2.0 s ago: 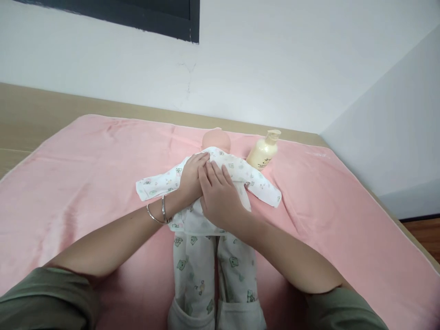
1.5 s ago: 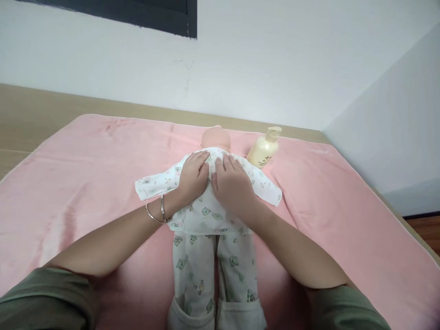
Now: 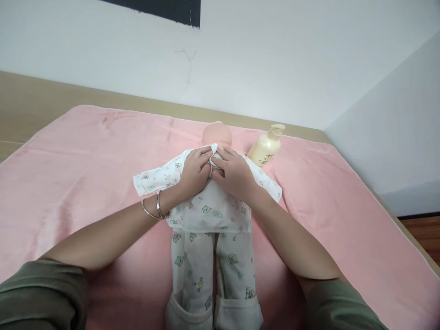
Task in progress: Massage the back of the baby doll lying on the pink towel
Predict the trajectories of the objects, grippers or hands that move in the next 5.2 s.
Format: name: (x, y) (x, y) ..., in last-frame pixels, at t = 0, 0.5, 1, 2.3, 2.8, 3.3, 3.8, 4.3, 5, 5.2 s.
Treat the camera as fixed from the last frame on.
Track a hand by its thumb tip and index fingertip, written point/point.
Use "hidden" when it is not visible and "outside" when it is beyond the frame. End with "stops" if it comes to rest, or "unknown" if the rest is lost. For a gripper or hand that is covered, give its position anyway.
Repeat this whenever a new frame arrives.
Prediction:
left hand: (207, 163)/(219, 152) (207, 163)/(218, 151) (207, 163)/(217, 153) (204, 163)/(212, 151) (205, 163)/(207, 150) (216, 172)/(216, 156) (218, 173)/(218, 159) (215, 169)/(214, 156) (215, 174)/(217, 160) (205, 162)/(212, 160)
right hand: (217, 165)/(210, 164) (217, 166)/(208, 153) (215, 169)/(208, 156) (210, 174)/(205, 157) (212, 177)/(211, 159) (222, 160)/(227, 146) (223, 155)/(224, 153) (223, 158)/(223, 155) (225, 156)/(225, 151) (217, 168)/(222, 153)

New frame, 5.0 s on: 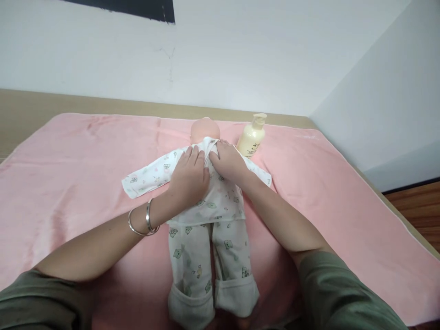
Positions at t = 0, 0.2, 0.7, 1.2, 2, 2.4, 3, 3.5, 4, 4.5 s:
left hand: (205, 167)/(206, 154) (195, 157)/(202, 155) (195, 154)/(195, 144) (197, 156)/(202, 151) (197, 157)/(199, 155) (195, 151)/(197, 154) (194, 153)/(198, 153) (195, 154)/(198, 146) stops
right hand: (213, 150)/(214, 146) (206, 162)/(210, 147) (209, 151)/(214, 141) (205, 164)/(207, 149) (208, 157)/(210, 147) (205, 162)/(209, 145) (204, 162)/(205, 147) (210, 153)/(207, 144) (205, 156)/(200, 142) (207, 154)/(200, 138)

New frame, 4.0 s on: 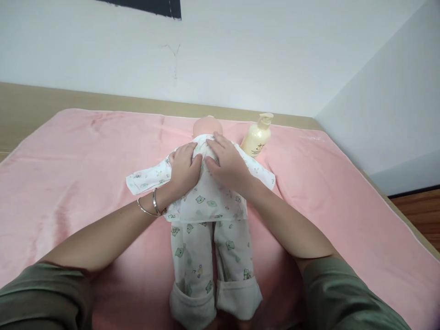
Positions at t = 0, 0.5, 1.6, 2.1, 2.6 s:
left hand: (198, 153)/(201, 145) (198, 154)/(201, 145) (199, 154)/(200, 145) (221, 126)/(224, 120) unknown
right hand: (209, 155)/(204, 141) (211, 153)/(204, 137) (208, 159)/(205, 152) (248, 125)/(233, 109) (257, 112)/(252, 109)

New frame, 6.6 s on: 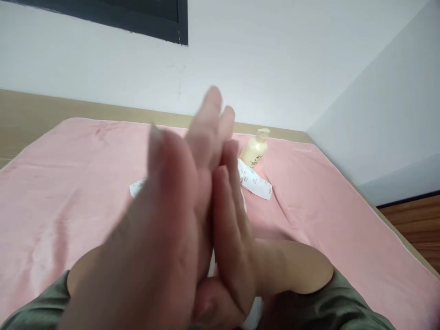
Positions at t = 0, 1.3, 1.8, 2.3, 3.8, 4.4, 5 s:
baby doll in white printed pajamas: (242, 204) (242, 204) (242, 204) (242, 204) (211, 214) stops

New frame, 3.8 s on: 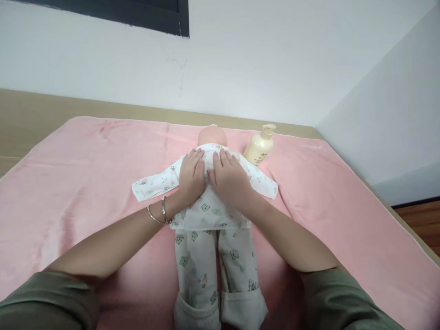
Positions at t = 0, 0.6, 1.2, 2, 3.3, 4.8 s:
left hand: (200, 160)/(206, 152) (202, 159)/(207, 154) (200, 157)/(208, 156) (204, 158)/(214, 154) (203, 160)/(203, 150) (205, 169)/(208, 155)
right hand: (209, 169)/(211, 152) (211, 168)/(215, 151) (206, 171)/(200, 156) (204, 172)/(201, 149) (212, 158)/(214, 144) (217, 154)/(222, 149)

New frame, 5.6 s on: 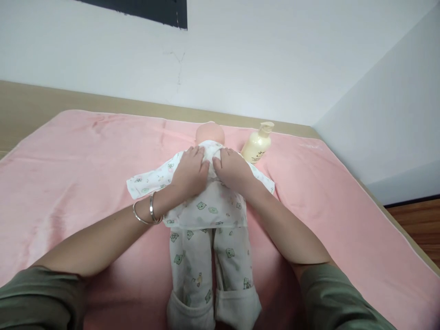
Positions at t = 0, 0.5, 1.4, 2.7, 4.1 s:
left hand: (206, 161)/(208, 156) (209, 163)/(210, 162) (204, 159)/(205, 160) (203, 161)/(207, 156) (202, 152)/(201, 159)

